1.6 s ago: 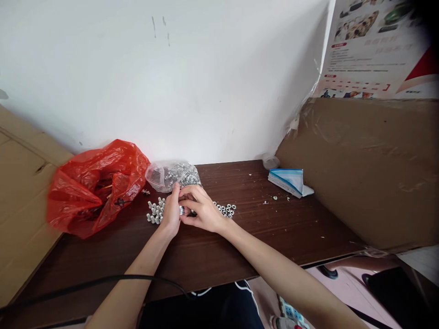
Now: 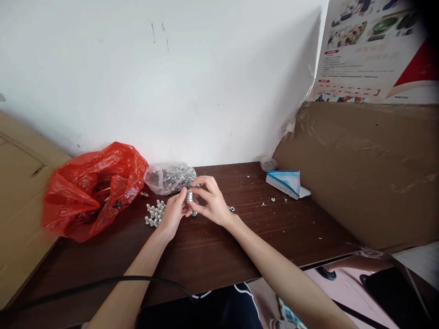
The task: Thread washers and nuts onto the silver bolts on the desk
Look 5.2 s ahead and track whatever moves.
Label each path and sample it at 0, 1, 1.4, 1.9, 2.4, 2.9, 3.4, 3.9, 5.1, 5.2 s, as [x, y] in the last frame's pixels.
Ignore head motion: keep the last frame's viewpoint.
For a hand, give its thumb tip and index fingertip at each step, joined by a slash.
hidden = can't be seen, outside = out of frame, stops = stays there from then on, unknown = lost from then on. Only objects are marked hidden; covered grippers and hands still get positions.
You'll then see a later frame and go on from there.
left hand: [188, 187]/[195, 198] [191, 198]/[194, 192] [196, 201]/[201, 190] [199, 201]/[201, 193] [198, 202]/[199, 196] [192, 203]/[195, 198] [193, 203]/[196, 196] [193, 202]/[196, 195] stops
right hand: [190, 201]/[187, 194] [196, 199]/[197, 196] [195, 197]/[194, 197] [195, 198]/[195, 202] [193, 199]/[196, 200] [192, 199]/[194, 199] [193, 199]/[193, 199] [195, 200]/[192, 200] [200, 191]/[198, 194] [201, 190]/[200, 192]

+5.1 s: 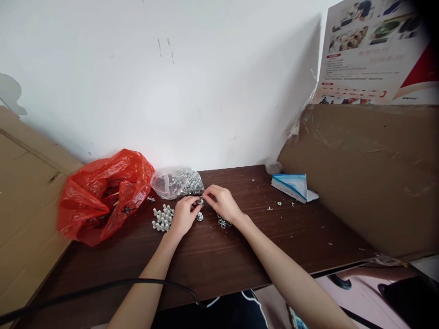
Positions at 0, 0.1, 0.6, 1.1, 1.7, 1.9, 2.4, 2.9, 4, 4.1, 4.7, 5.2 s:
silver bolt: [200, 217] [200, 217] [200, 217] [200, 217] [200, 217] [200, 217] [200, 217] [200, 217] [195, 204] [196, 204] stops
silver washer: hidden hidden hidden hidden hidden hidden [201, 195] [207, 189] [197, 203] [197, 203] stops
left hand: [201, 204]/[203, 199] [201, 204]/[203, 199] [200, 204]/[201, 194] [199, 206]/[201, 194] [198, 207]/[202, 197] [198, 207]/[202, 197] [194, 201]/[201, 195] [189, 207]/[201, 208] [197, 208]/[200, 193] [196, 208]/[199, 192] [201, 205]/[203, 198] [200, 204]/[202, 199]
right hand: [205, 195]/[204, 198] [207, 194]/[205, 196] [206, 197]/[204, 199] [202, 203]/[200, 206] [203, 206]/[201, 207] [203, 205]/[201, 206] [205, 196]/[202, 198] [209, 187]/[210, 186] [196, 203]/[201, 204] [195, 207]/[202, 208] [204, 194]/[211, 206] [202, 195]/[207, 209]

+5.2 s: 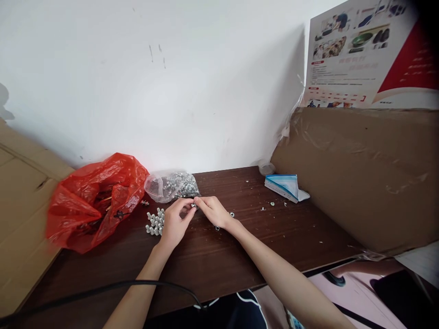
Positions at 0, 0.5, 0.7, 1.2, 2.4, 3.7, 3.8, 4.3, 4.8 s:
right hand: [196, 198]/[202, 212] [195, 198]/[201, 207] [194, 201]/[197, 207] [193, 203]/[196, 206] [194, 203]/[197, 204] [194, 204]/[195, 207] [193, 206]/[194, 205] stops

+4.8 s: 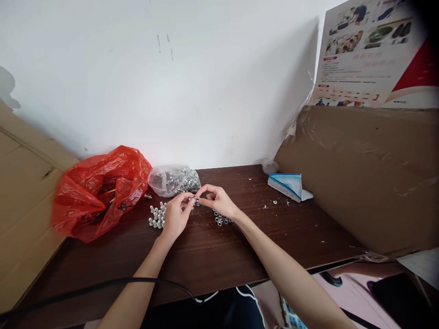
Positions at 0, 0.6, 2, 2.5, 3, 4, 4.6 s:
left hand: [195, 199]/[195, 197] [195, 199]/[196, 199] [191, 195]/[192, 205] stops

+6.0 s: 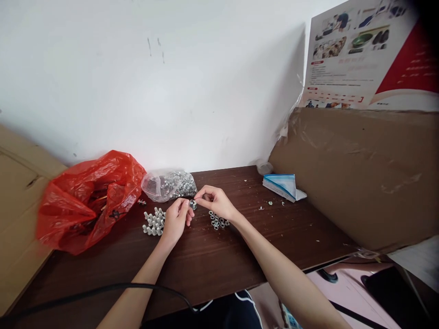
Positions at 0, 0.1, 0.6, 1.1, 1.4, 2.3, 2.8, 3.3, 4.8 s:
silver bolt: [191, 203] [191, 202] [191, 204] [193, 208] [193, 205] [202, 229] [202, 230] [201, 229] [199, 220]
left hand: [190, 200]/[191, 206] [190, 200]/[191, 206] [192, 200]/[193, 206] [193, 201]/[194, 212] [193, 201]/[194, 212] [206, 224]/[207, 225] [205, 223]/[208, 225] [204, 220]/[209, 223] [199, 214]/[201, 218]
right hand: [195, 201]/[195, 199] [194, 202]/[195, 200] [191, 206]/[191, 202] [195, 206]/[193, 205] [200, 200]/[199, 200] [197, 199]/[195, 199] [205, 191]/[204, 191] [221, 203]/[219, 200] [222, 201]/[220, 200]

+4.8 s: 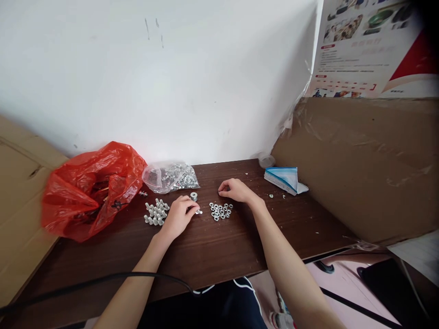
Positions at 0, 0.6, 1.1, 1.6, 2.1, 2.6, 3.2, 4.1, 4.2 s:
left hand: [199, 206]/[201, 210] [195, 206]/[198, 208] [193, 211]/[202, 205] [185, 201]/[185, 206] [198, 206]/[200, 209] [191, 199]/[195, 199] [192, 200]/[196, 199] [193, 203]/[200, 185] [191, 202]/[197, 184]
right hand: [221, 194]/[220, 193] [221, 194]/[220, 193] [221, 195]/[220, 193] [220, 194]/[220, 193] [217, 194]/[220, 195] [217, 194]/[213, 196] [214, 188]/[209, 186] [200, 192]/[195, 194] [199, 193]/[195, 196]

